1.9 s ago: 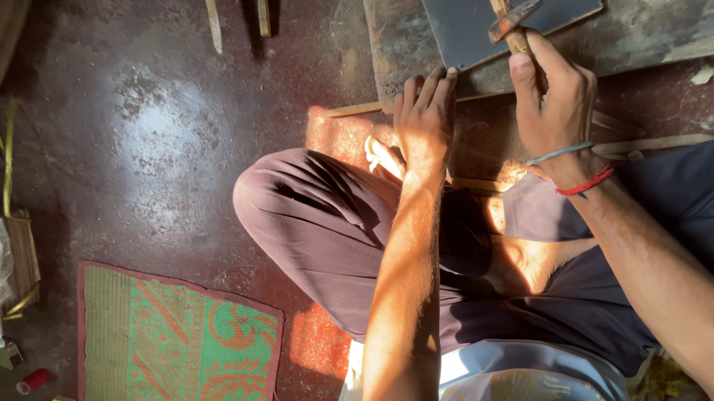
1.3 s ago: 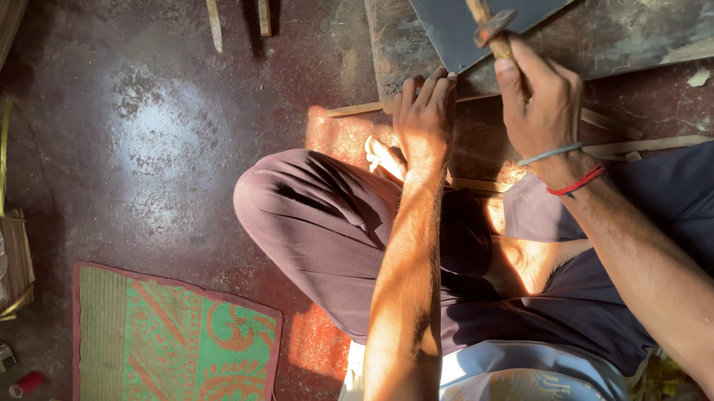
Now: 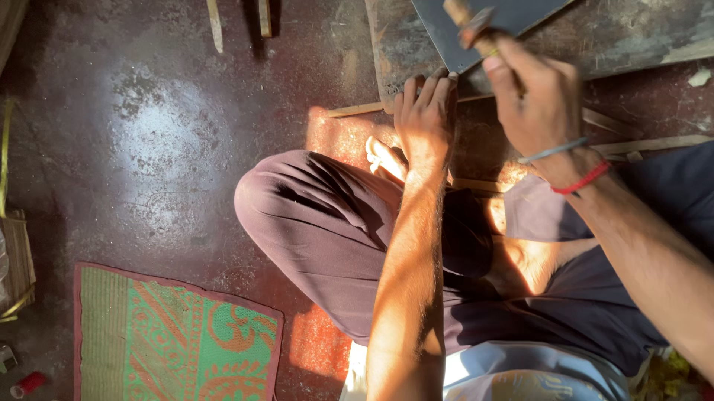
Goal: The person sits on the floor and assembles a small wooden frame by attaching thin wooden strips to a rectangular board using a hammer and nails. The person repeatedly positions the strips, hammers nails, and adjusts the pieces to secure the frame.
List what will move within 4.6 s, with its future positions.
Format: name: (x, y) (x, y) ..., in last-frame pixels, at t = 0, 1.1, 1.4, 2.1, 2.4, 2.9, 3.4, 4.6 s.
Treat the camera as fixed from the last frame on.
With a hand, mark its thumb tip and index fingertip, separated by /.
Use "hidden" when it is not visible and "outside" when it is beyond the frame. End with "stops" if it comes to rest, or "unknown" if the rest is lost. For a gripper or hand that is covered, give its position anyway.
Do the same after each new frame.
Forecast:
wooden-handled hammer: (490, 49) (488, 68) (624, 48) (654, 57) stops
left hand: (449, 87)/(452, 67) (447, 91)/(447, 72) (456, 86)/(447, 64) (430, 96)/(407, 67) (431, 92)/(410, 64) (424, 93)/(403, 66) (418, 96)/(401, 66) (506, 146)/(506, 132)
right hand: (502, 63)/(496, 53) (491, 69)/(491, 50) (625, 56)/(633, 45) outside (655, 61)/(652, 59) (574, 116)/(573, 114) outside (521, 143)/(527, 116)

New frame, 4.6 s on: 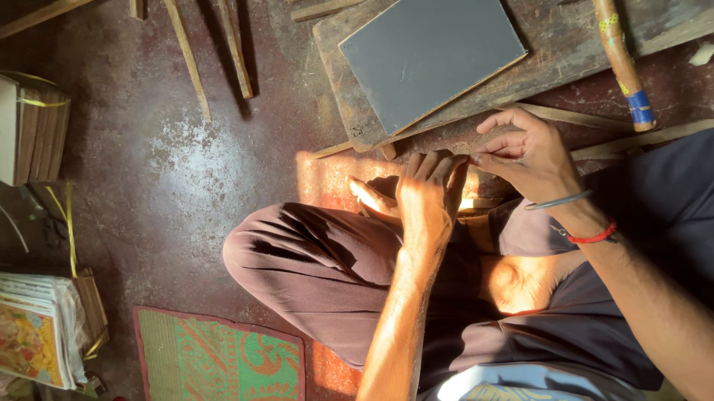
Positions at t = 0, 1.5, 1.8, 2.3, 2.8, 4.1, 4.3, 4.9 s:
wooden-handled hammer: (614, 42) (563, 77) (498, 118) (493, 115) (564, 95) outside outside (605, 73)
left hand: (462, 167)/(459, 154) (456, 104)/(450, 106) (460, 101)/(451, 100) (458, 101)/(449, 100) (463, 98)/(455, 99) outside outside (528, 138)/(529, 149)
right hand: (479, 160)/(481, 133) (564, 104)/(569, 85) (510, 137)/(512, 116) (508, 132)/(509, 112) (584, 118)/(576, 101) outside outside (580, 137)/(606, 111)

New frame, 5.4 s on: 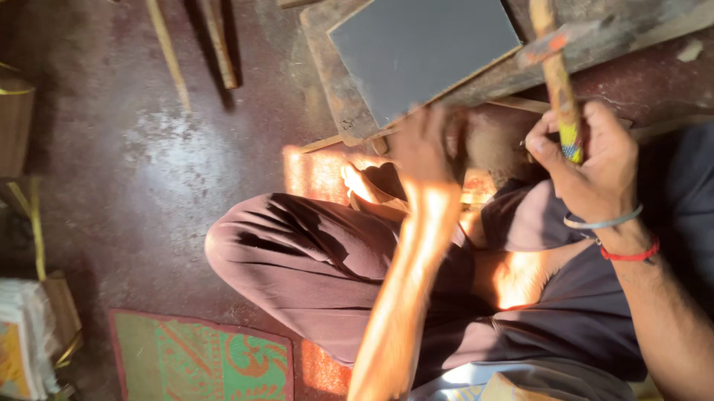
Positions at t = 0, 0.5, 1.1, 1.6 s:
wooden-handled hammer: (558, 80) (580, 53) (497, 47) (471, 52)
left hand: (461, 120)/(454, 113) (455, 91)/(464, 75) (478, 88)/(473, 72) (480, 84)/(468, 76)
right hand: (531, 138)/(551, 129) (534, 85)/(562, 53) (493, 70)/(500, 47) (480, 69)/(488, 52)

